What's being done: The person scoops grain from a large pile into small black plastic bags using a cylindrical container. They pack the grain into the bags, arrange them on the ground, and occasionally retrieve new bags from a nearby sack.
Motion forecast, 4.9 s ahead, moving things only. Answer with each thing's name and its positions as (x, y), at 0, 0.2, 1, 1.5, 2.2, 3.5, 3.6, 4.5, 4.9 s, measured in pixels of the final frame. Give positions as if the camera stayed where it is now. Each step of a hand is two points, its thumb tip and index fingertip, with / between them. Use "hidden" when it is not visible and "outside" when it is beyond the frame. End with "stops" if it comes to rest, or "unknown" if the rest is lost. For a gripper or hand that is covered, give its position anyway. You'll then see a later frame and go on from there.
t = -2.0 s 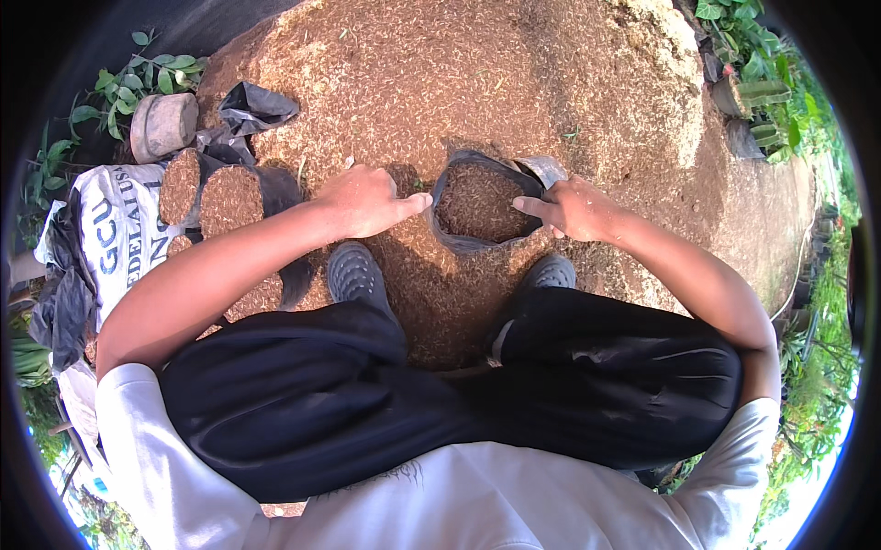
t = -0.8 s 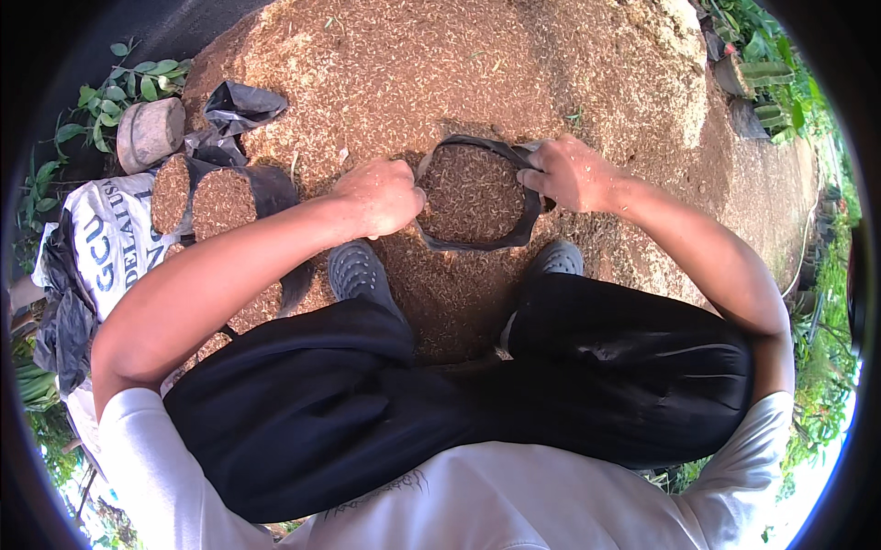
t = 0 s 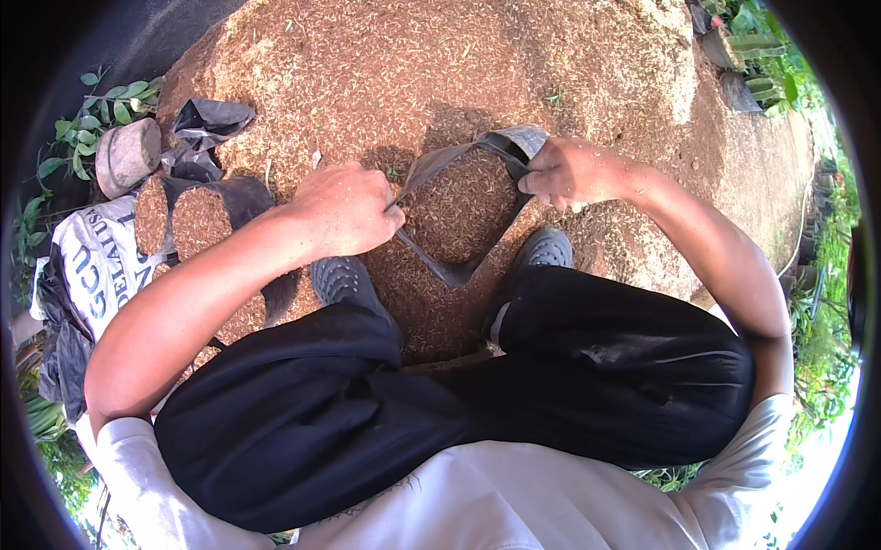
black plastic planting bag: (460, 209) (452, 172) (458, 179) (444, 180) (452, 186) stops
gray plastic scoop pot: (522, 144) (522, 144) (522, 144) (522, 144) (522, 144) (520, 146) (525, 151) (582, 20) (486, 32)
left hand: (400, 212)/(364, 225) (437, 213)/(357, 228) (422, 193)/(355, 219) (400, 193)/(393, 203) (405, 189)/(386, 201) (389, 129)/(374, 174) (358, 104)/(360, 147) (354, 61)/(314, 78) (387, 55)/(353, 48)
right hand: (518, 187)/(545, 205) (499, 186)/(556, 212) (523, 176)/(522, 172) (453, 252)/(425, 197) (488, 290)/(445, 218) (518, 167)/(519, 123) (527, 169)/(542, 111) (543, 43)/(602, 47) (454, 75)/(520, 44)

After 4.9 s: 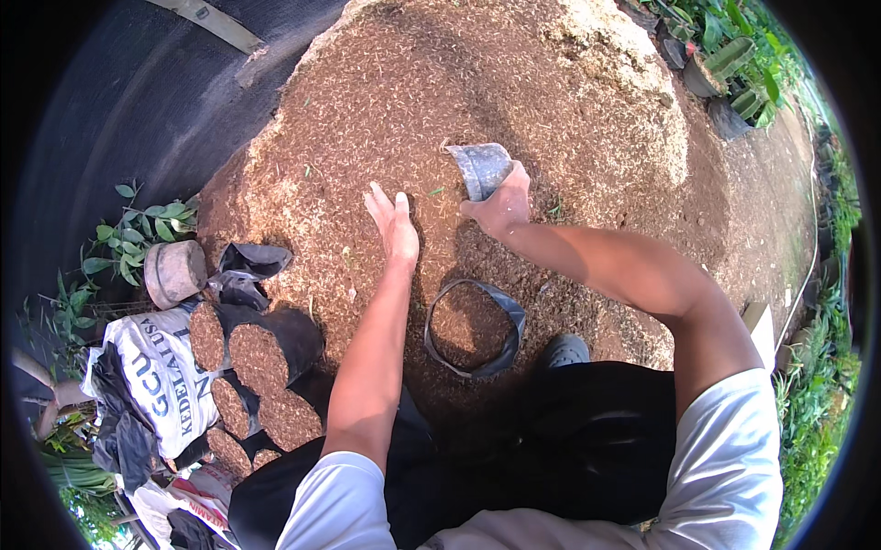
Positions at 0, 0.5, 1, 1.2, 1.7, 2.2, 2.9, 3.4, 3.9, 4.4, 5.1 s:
gray plastic scoop pot: (480, 169) (485, 171) (514, 265) (503, 319) (496, 334) (490, 332) (491, 267) (513, 135) (470, 177) (457, 201) (502, 289)
left hand: (400, 191)/(369, 183) (424, 200)/(388, 180) (451, 323)/(410, 336) (431, 328)/(417, 349) (422, 332)/(419, 340) (424, 327)/(421, 337) (404, 283)/(392, 271) (401, 261)/(371, 238) (413, 207)/(381, 201) (430, 198)/(419, 190) (438, 286)/(440, 268)
right hand: (462, 205)/(516, 159) (501, 176)/(500, 177) (509, 282)/(533, 206) (504, 331)/(518, 244) (499, 348)/(501, 270) (502, 344)/(490, 280) (506, 286)/(522, 205) (495, 154)/(540, 107) (468, 214)/(475, 153) (462, 219)/(480, 177) (512, 314)/(516, 235)

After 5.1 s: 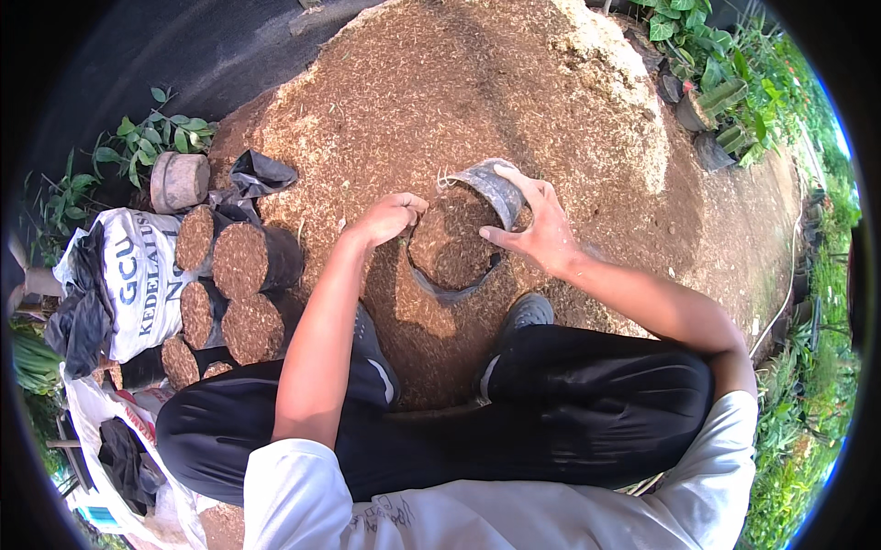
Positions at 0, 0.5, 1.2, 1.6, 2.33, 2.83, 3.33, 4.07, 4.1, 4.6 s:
gray plastic scoop pot: (483, 195) (478, 202) (500, 179) (505, 165) stops
left hand: (423, 221)/(427, 210) (416, 229)/(428, 208) (420, 228)/(423, 216) (412, 238)/(407, 241) (414, 253)/(379, 270) (395, 266)/(375, 288) (411, 244)/(390, 254) (413, 240)/(392, 249) (411, 244)/(392, 251) (424, 226)/(388, 241)
right hand: (487, 238)/(500, 170) (488, 252)/(487, 184) (521, 185)/(523, 170) (527, 175)/(526, 181) (496, 237)/(515, 250) (487, 250)/(507, 268) (485, 257)/(508, 274) (484, 254)/(507, 272) (485, 258)/(506, 271) (488, 254)/(526, 268)

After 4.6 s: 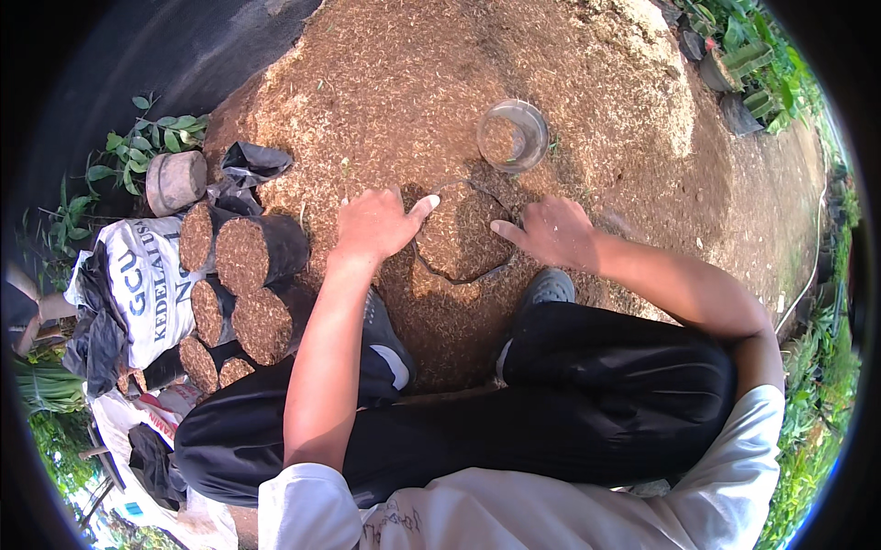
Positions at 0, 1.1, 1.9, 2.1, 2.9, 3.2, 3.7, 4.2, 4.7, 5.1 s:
left hand: (429, 203)/(391, 221) (417, 236)/(391, 244) (432, 221)/(393, 239) (428, 224)/(396, 236) (418, 235)/(407, 247) (432, 232)/(429, 216) (424, 234)/(427, 220) (357, 229)/(345, 221) (424, 236)/(423, 219) (412, 210)/(384, 224)
right hand: (501, 231)/(544, 244) (512, 238)/(545, 254) (525, 233)/(533, 215) (475, 255)/(463, 190) (458, 308)/(434, 241) (483, 244)/(462, 210) (498, 250)/(485, 195) (521, 219)/(536, 199) (509, 225)/(533, 226) (516, 220)/(530, 224)

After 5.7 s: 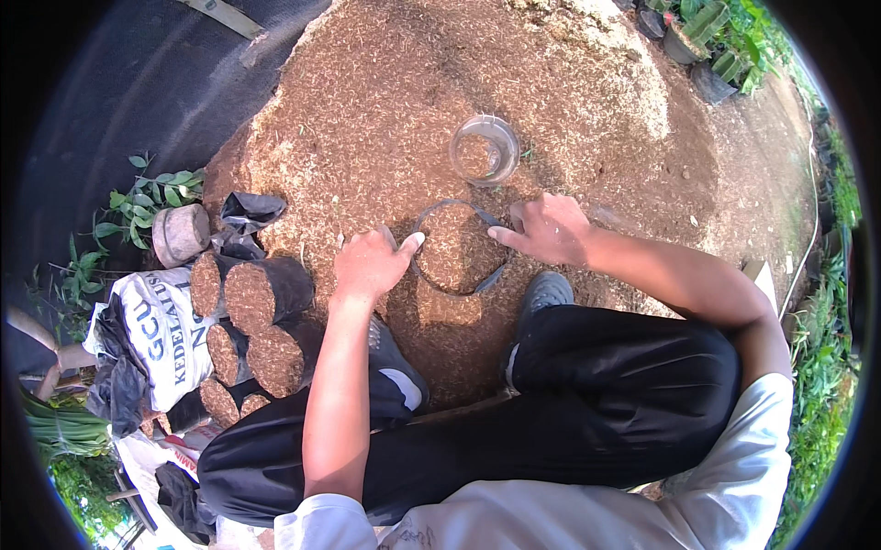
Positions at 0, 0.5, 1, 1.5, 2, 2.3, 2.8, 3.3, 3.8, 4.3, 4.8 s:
gray plastic scoop pot: (485, 151) (485, 151) (459, 150) (483, 133) (451, 146) (470, 141) (472, 189) (474, 195) (473, 195) (480, 195) (464, 200)
left hand: (416, 237)/(387, 254) (402, 233)/(392, 246) (387, 228)/(379, 205) (407, 215)/(384, 186) (389, 197)/(388, 148) (393, 202)/(394, 178) (405, 254)/(418, 227) (406, 251)/(419, 225) (405, 255)/(415, 228) (419, 255)/(419, 227) (427, 263)/(422, 233)
right hand: (502, 228)/(534, 236) (513, 194)/(528, 206) (472, 153)/(485, 132) (476, 164)/(485, 114) (450, 159)/(468, 129) (481, 153)/(492, 116) (496, 237)/(486, 154) (506, 248)/(485, 167) (510, 243)/(480, 170) (528, 238)/(484, 168) (523, 241)/(467, 182)

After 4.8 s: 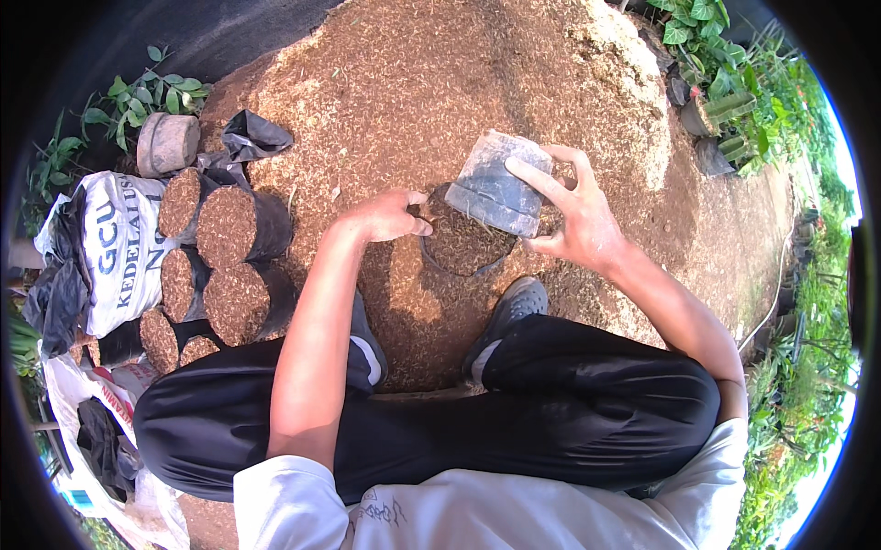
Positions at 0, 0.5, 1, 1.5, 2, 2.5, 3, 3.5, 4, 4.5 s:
gray plastic scoop pot: (500, 183) (531, 133) (534, 142) (547, 123) (492, 141) (511, 149) (517, 163) (481, 157) (460, 190) (503, 141)
left hand: (429, 237)/(427, 208) (465, 225)/(466, 175) (424, 170)/(423, 163) (402, 223)/(399, 191) (407, 223)/(404, 196) (437, 210)/(435, 200) (434, 198)/(432, 191) (423, 212)/(415, 213) (413, 226)/(412, 227) (455, 233)/(442, 220)
right hand: (533, 238)/(509, 168) (543, 172)/(568, 103) (546, 166)/(575, 118) (531, 148)/(565, 105) (491, 161)/(514, 128) (530, 194)/(539, 124) (536, 210)/(538, 142) (499, 216)/(499, 137) (493, 246)/(475, 167) (518, 187)/(548, 111)

